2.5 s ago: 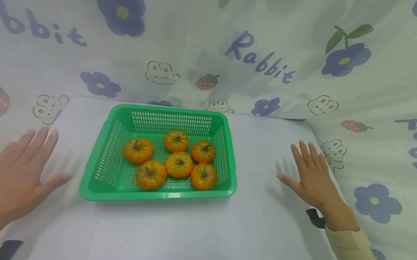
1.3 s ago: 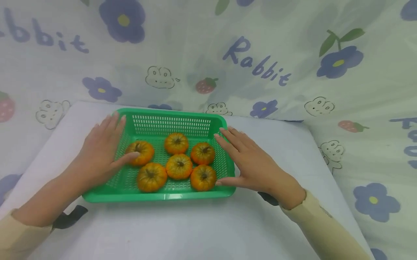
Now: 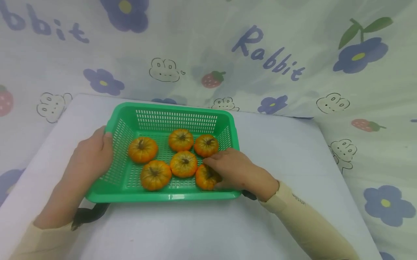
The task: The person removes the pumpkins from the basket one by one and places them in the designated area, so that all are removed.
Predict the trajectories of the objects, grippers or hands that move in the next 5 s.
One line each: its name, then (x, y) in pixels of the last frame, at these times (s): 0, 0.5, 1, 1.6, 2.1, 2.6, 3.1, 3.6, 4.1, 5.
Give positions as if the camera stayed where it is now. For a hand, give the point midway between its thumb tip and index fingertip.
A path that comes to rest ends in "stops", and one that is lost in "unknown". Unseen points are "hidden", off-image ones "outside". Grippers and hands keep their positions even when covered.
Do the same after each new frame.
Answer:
small orange pumpkin: (208, 177) (207, 176) (205, 175) (202, 175) (200, 173) (201, 171) (203, 168) (204, 165) (210, 155) (239, 140)
right hand: (205, 178) (203, 177) (201, 175) (199, 177) (197, 173) (197, 171) (199, 168) (201, 165) (207, 156) (238, 140)

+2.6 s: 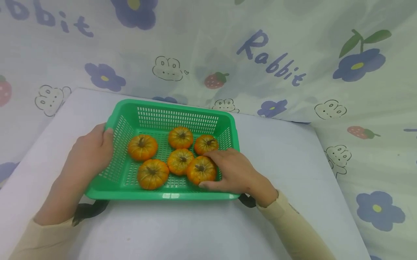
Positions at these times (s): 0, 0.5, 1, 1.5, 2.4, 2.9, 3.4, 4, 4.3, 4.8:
small orange pumpkin: (201, 171) (204, 168) (205, 165) (211, 156) (241, 141) (256, 139) (255, 141) (252, 145) stops
right hand: (197, 171) (200, 168) (202, 165) (208, 156) (239, 142) (256, 139) (254, 142) (252, 145) stops

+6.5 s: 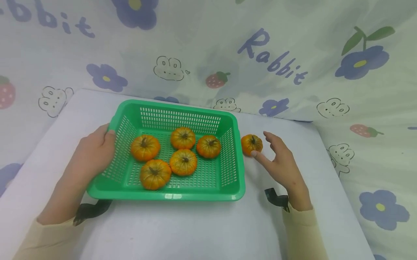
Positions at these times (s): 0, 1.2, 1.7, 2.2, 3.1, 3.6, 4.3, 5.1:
right hand: (256, 143) (220, 153) (216, 150) (213, 144) (207, 145) (207, 148) stops

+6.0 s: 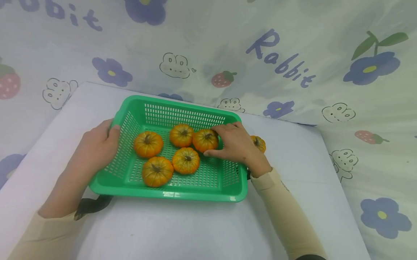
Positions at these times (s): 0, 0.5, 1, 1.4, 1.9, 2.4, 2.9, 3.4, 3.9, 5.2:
small orange pumpkin: (206, 141) (205, 138) (206, 135) (207, 133) (208, 132) (209, 130) (210, 128) (215, 131) (229, 133) (277, 142)
right hand: (203, 142) (204, 140) (204, 135) (206, 133) (206, 132) (208, 130) (208, 129) (214, 132) (228, 135) (278, 145)

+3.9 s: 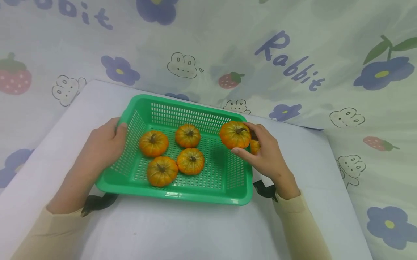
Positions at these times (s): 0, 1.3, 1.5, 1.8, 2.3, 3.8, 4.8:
small orange pumpkin: (235, 135) (283, 145) (288, 145) (288, 147) (285, 149) (274, 156) (274, 155)
right hand: (234, 136) (284, 148) (290, 148) (289, 149) (287, 151) (275, 157) (275, 156)

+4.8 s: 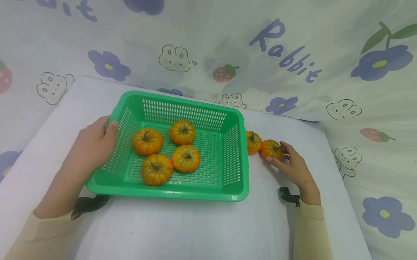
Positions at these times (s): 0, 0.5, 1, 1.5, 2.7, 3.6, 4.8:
right hand: (272, 151) (272, 152) (272, 151) (273, 150) (267, 147) (232, 171) (198, 171)

